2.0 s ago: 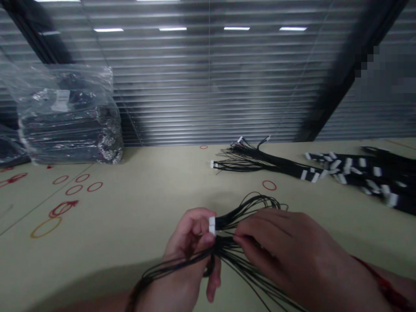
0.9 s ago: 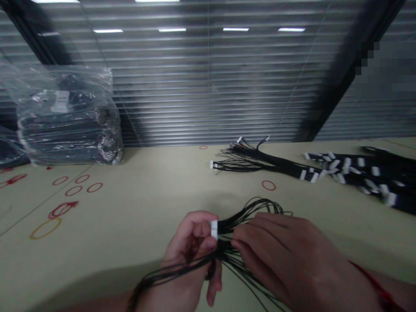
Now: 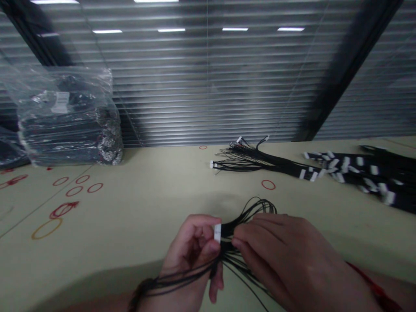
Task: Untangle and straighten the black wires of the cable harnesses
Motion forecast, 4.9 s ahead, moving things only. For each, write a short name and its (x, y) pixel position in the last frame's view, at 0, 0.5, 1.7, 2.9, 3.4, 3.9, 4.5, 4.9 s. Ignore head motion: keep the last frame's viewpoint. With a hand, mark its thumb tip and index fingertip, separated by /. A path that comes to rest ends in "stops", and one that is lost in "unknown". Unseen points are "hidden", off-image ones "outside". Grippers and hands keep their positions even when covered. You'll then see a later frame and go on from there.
black wire harness with white connector: (226, 245) (226, 244) (223, 226) (227, 240) (227, 234) stops
left hand: (213, 236)/(218, 225) (213, 234)/(216, 226) (210, 220)/(209, 215) (214, 232)/(217, 223) (213, 224)/(216, 222) stops
right hand: (242, 239)/(244, 258) (248, 241)/(248, 262) (286, 252)/(303, 277) (240, 253)/(241, 272) (273, 199)/(278, 207) (315, 173)/(284, 191) (255, 235)/(254, 249) (254, 242)/(252, 252)

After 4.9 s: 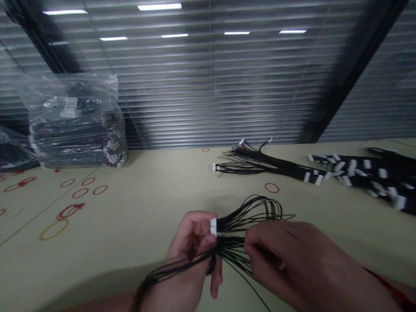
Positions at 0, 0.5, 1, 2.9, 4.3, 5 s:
black wire harness with white connector: (228, 240) (229, 245) (228, 235) (229, 238) (229, 250) (230, 252)
left hand: (214, 229)/(216, 227) (218, 234)/(220, 229) (211, 228)/(213, 222) (214, 230)/(217, 225) (215, 241)/(219, 231) (218, 246)/(224, 236)
right hand: (258, 248)/(256, 257) (244, 237)/(243, 248) (272, 253)/(273, 274) (327, 179)/(299, 196) (255, 253)/(247, 263) (274, 265)/(252, 273)

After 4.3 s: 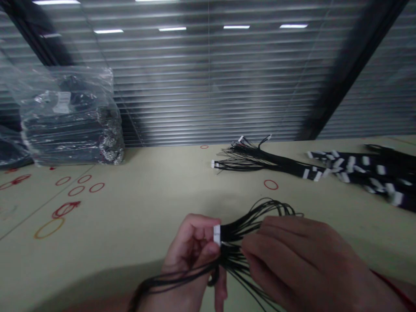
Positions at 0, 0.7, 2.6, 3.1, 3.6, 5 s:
black wire harness with white connector: (229, 247) (230, 249) (223, 222) (222, 232) (224, 236) (227, 231)
left hand: (214, 239)/(218, 229) (218, 243)/(223, 233) (207, 217)/(205, 210) (204, 225)/(208, 217) (209, 229)/(211, 220) (212, 223)/(210, 216)
right hand: (256, 251)/(247, 261) (277, 264)/(252, 271) (263, 252)/(269, 273) (243, 267)/(229, 276) (237, 264)/(222, 280) (285, 227)/(290, 241)

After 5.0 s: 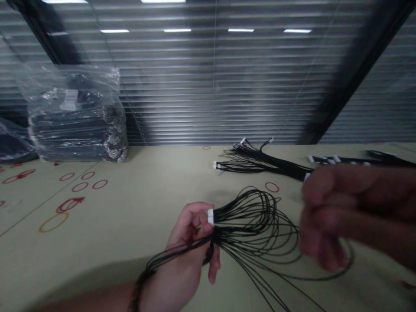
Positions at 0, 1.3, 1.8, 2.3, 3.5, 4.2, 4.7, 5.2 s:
black wire harness with white connector: (229, 230) (232, 248) (225, 221) (224, 222) (227, 235) (227, 235) (231, 226) (229, 231)
left hand: (214, 222)/(213, 215) (221, 244)/(226, 234) (212, 215)/(208, 208) (208, 213)/(210, 211) (212, 226)/(215, 218) (214, 227)/(216, 219) (218, 219)/(215, 215) (212, 223)/(214, 216)
right hand: (287, 227)/(290, 241) (249, 247)/(249, 267) (286, 235)/(279, 238) (255, 273)/(249, 288) (242, 264)/(235, 276) (248, 245)/(243, 258) (327, 187)/(306, 196) (275, 238)/(283, 255)

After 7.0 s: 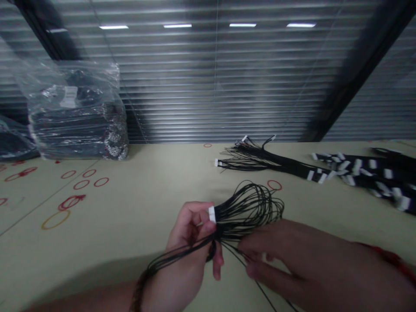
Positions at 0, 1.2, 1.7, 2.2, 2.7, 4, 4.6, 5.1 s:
black wire harness with white connector: (229, 228) (235, 228) (233, 236) (232, 232) (234, 234) (225, 215) (227, 220) (229, 221)
left hand: (215, 219)/(216, 217) (221, 219)/(219, 218) (218, 228)/(221, 221) (218, 228)/(219, 220) (218, 231)/(220, 220) (210, 209)/(206, 200) (216, 214)/(213, 208) (215, 214)/(212, 211)
right hand: (254, 263)/(261, 274) (386, 153)/(334, 178) (268, 226)/(271, 244) (263, 243)/(266, 262) (262, 248)/(263, 265) (274, 252)/(271, 267) (246, 258)/(236, 272) unknown

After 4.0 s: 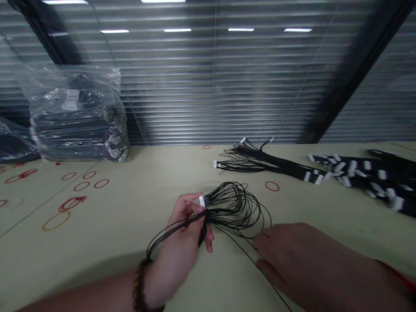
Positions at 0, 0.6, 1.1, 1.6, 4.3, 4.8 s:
black wire harness with white connector: (223, 215) (225, 219) (226, 220) (230, 220) (220, 208) (228, 213)
left hand: (208, 209)/(204, 201) (214, 213)/(211, 208) (212, 213)/(210, 210) (211, 212)/(207, 207) (204, 202)/(200, 195) (211, 205)/(205, 201)
right hand: (270, 251)/(268, 266) (243, 256)/(233, 270) unknown

